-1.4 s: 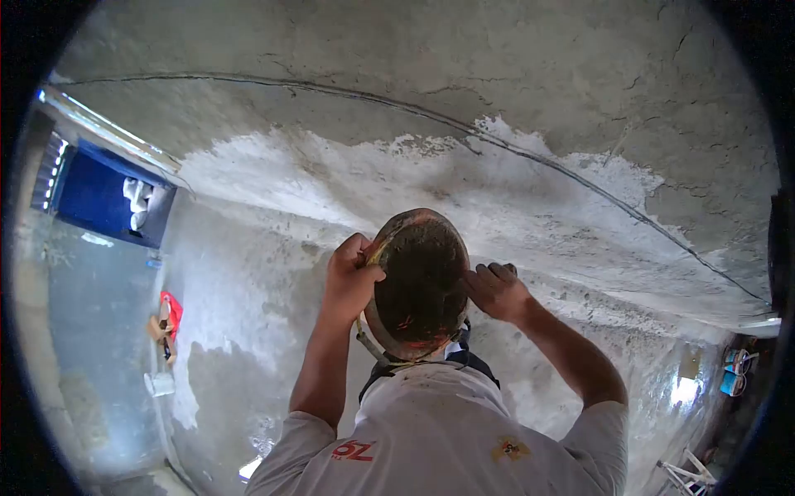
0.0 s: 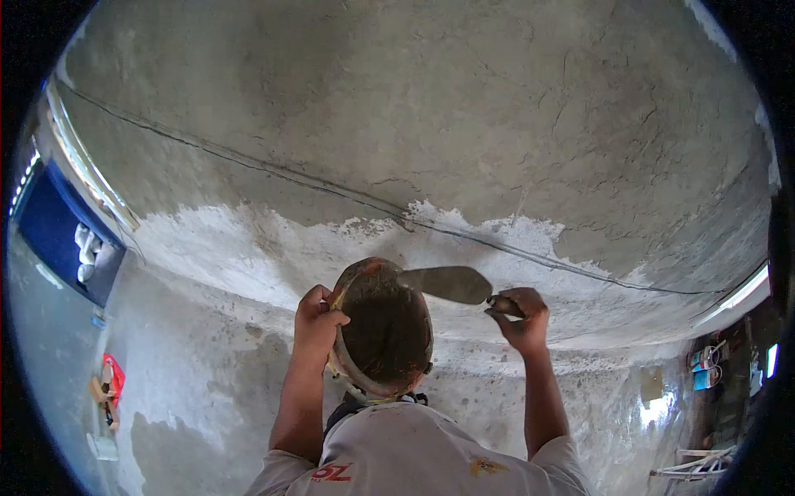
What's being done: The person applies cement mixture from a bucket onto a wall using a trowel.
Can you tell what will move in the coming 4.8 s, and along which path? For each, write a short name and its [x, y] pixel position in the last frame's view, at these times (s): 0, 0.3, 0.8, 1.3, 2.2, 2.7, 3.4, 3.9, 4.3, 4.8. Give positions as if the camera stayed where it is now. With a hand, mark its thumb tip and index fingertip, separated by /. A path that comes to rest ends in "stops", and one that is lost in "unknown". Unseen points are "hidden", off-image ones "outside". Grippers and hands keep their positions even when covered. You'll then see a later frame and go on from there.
cement-stained orange bucket: [381, 329] [373, 324] [346, 322] [332, 317] [327, 324] [337, 334] [337, 336] [333, 338] [328, 342] [309, 337]
metal masonry trowel: [462, 289] [488, 236] [515, 242] [473, 214] [470, 206] [461, 232] [465, 226] [464, 267] [408, 244] [487, 285]
left hand: [344, 319]/[336, 308] [338, 319]/[328, 308] [317, 316]/[308, 307] [303, 318]/[292, 309] [300, 324]/[290, 315] [307, 329]/[298, 322] [307, 332]/[298, 324] [305, 337]/[295, 327] [295, 347]/[285, 337] [277, 336]/[270, 325]
right hand: [491, 312]/[503, 298] [510, 275]/[522, 260] [534, 283]/[538, 280] [498, 251]/[502, 252] [507, 244]/[510, 233] [486, 261]/[496, 258] [490, 256]/[500, 255] [490, 301]/[493, 293] [420, 280]/[426, 272] [473, 308]/[464, 313]

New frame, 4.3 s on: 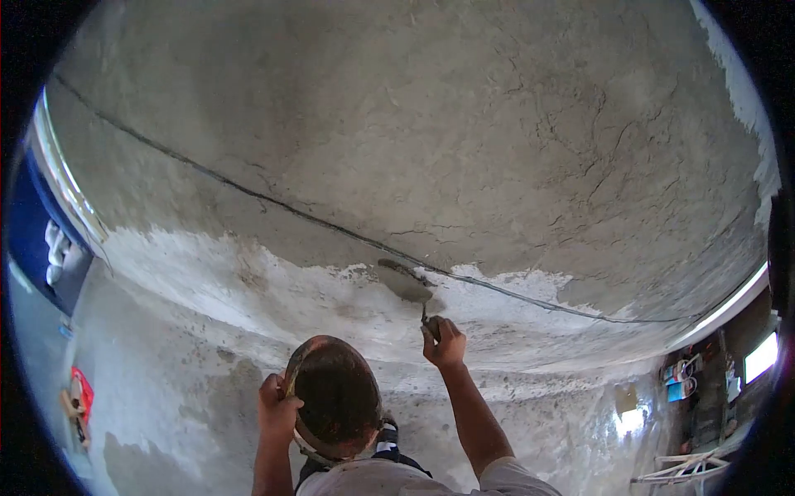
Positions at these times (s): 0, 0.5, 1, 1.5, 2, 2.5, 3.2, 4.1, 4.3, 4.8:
cement-stained orange bucket: [334, 398] [313, 392] [295, 379] [294, 392] [305, 394] [311, 403] [344, 375] [352, 373] [346, 377] [337, 382]
metal masonry trowel: [412, 290] [486, 326] [369, 384] [329, 382] [341, 396] [339, 412] [406, 368] [408, 306] [401, 299] [422, 283]
left hand: [299, 404]/[286, 394] [277, 393]/[267, 381] [260, 376]/[258, 357] [263, 381]/[256, 368] [277, 380]/[271, 368] [288, 381]/[280, 372] [307, 363]/[299, 351] [313, 365]/[303, 355] [308, 371]/[298, 360] [296, 376]/[287, 367]
right hand: [425, 327]/[432, 320] [471, 350]/[462, 354] [392, 417]/[401, 412] [360, 391]/[358, 385] [377, 390]/[372, 388] [374, 418]/[370, 413] [425, 398]/[440, 388] [409, 347]/[418, 343] [399, 341]/[408, 338] [410, 319]/[418, 318]

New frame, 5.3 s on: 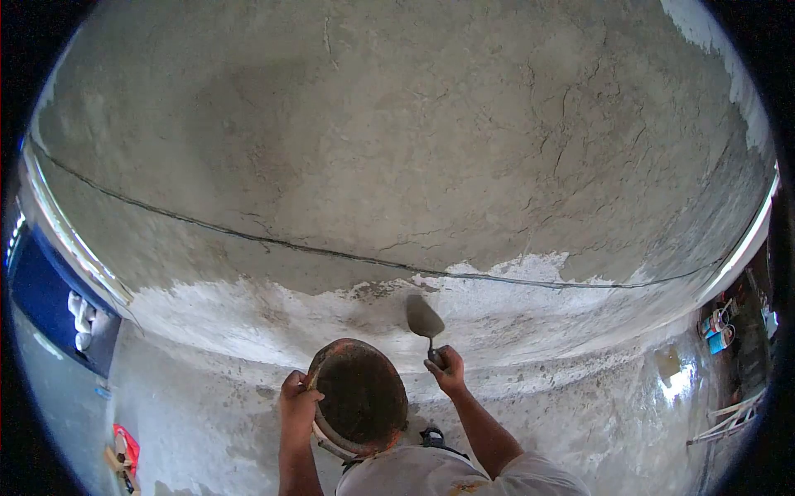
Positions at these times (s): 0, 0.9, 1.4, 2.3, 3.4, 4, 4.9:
cement-stained orange bucket: [358, 398] [353, 404] [352, 403] [339, 398] [354, 383] [376, 379] [356, 383]
metal masonry trowel: [426, 324] [432, 297] [433, 338] [376, 398] [417, 362] [469, 270] [474, 267]
left hand: [320, 396]/[312, 388] [316, 402]/[307, 395] [315, 402]/[306, 394] [308, 399]/[300, 391] [316, 382]/[307, 372] [338, 373]/[329, 367] [323, 384]/[313, 379]
right hand: [426, 361]/[435, 359] [422, 330]/[429, 331] [433, 373]/[442, 372] [403, 378]/[403, 372] [447, 381]/[452, 367] [492, 310]/[503, 309] [494, 294]/[504, 287]

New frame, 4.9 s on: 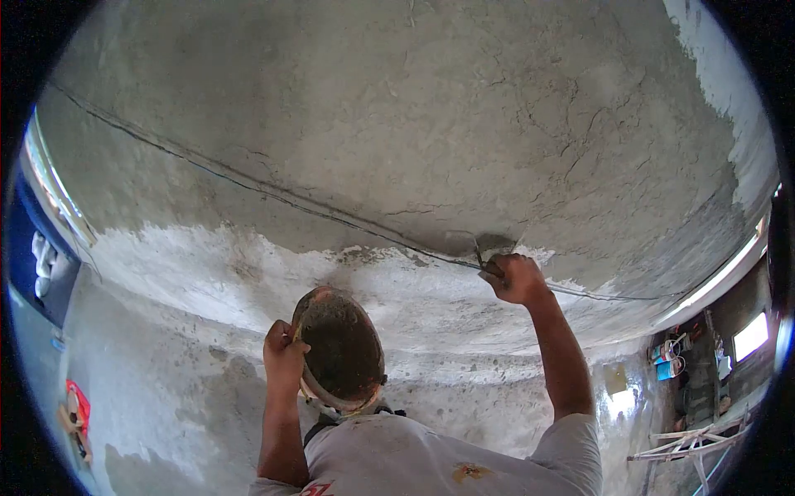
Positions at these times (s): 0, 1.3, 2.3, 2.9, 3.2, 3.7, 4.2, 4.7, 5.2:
cement-stained orange bucket: [339, 350] [355, 376] [310, 449] [272, 439] [271, 420] [294, 399] [289, 398] [272, 418] [287, 419]
metal masonry trowel: [470, 248] [400, 374] [369, 442] [471, 329] [482, 265] [460, 258] [514, 204] [467, 261] [539, 231]
left hand: [304, 348]/[294, 341] [323, 382]/[313, 375] [284, 448]/[261, 415] [243, 439]/[217, 409] [240, 423]/[213, 397] [264, 413]/[231, 389] [257, 412]/[226, 385] [242, 431]/[213, 404] [252, 431]/[221, 403]
right hand: [486, 277]/[495, 272] [417, 402]/[426, 398] [379, 481]/[387, 470] [481, 381]/[491, 371] [501, 306]/[509, 296] [482, 291]/[488, 274] [538, 265]/[546, 242] [491, 295]/[498, 282] [548, 280]/[558, 267]

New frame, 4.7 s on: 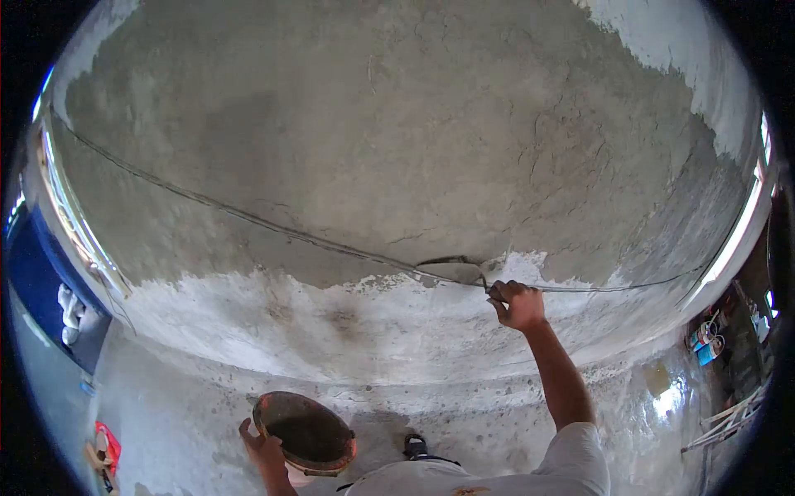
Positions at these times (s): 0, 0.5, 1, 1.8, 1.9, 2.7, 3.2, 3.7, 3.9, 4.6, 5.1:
cement-stained orange bucket: [304, 433] [318, 431] [329, 437] [349, 444] [355, 437] [450, 391] [509, 387] [542, 338] [538, 340] [474, 394] [473, 402]
metal masonry trowel: [466, 274] [521, 234] [403, 429] [397, 429] [402, 426] [449, 408] [534, 378] [553, 273] [546, 270] [545, 261] [519, 289]
left hand: [276, 443]/[250, 421] [285, 442]/[257, 418] [296, 444]/[273, 412] [313, 442]/[300, 409] [320, 438]/[306, 402] [414, 396]/[402, 371] [480, 379]/[466, 355] [517, 346]/[501, 333] [515, 352]/[499, 338] [453, 413]/[435, 406] [447, 424]/[430, 416]
right hand: [492, 300]/[496, 288] [540, 276]/[545, 262] [439, 439]/[443, 428] [439, 447]/[436, 435] [444, 431]/[441, 420] [481, 408]/[473, 395] [559, 398]/[566, 381] [571, 306]/[570, 299] [567, 297]/[563, 299] [562, 286]/[560, 295] [542, 305]/[544, 306]

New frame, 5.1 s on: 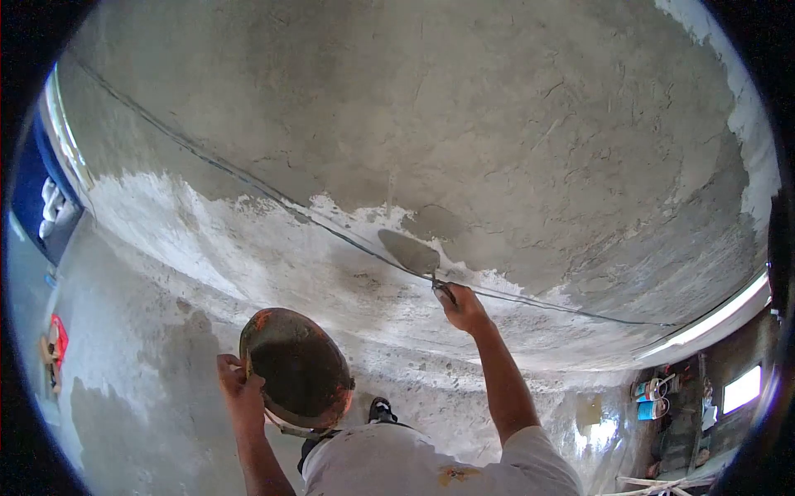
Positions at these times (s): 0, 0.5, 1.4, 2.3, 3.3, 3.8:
cement-stained orange bucket: [296, 370] [297, 373] [294, 369] [295, 383] [270, 392] [262, 382]
metal masonry trowel: [417, 259] [422, 234] [453, 239] [427, 236] [430, 251] [449, 255]
left hand: [257, 380]/[239, 364] [262, 386]/[243, 368] [258, 379]/[240, 364] [259, 392]/[242, 377] [238, 403]/[220, 389] [229, 398]/[211, 385]
right hand: [440, 290]/[445, 292] [443, 278]/[450, 273] [472, 277]/[469, 287] [447, 276]/[457, 276] [455, 292]/[463, 294] [469, 295]/[479, 299]

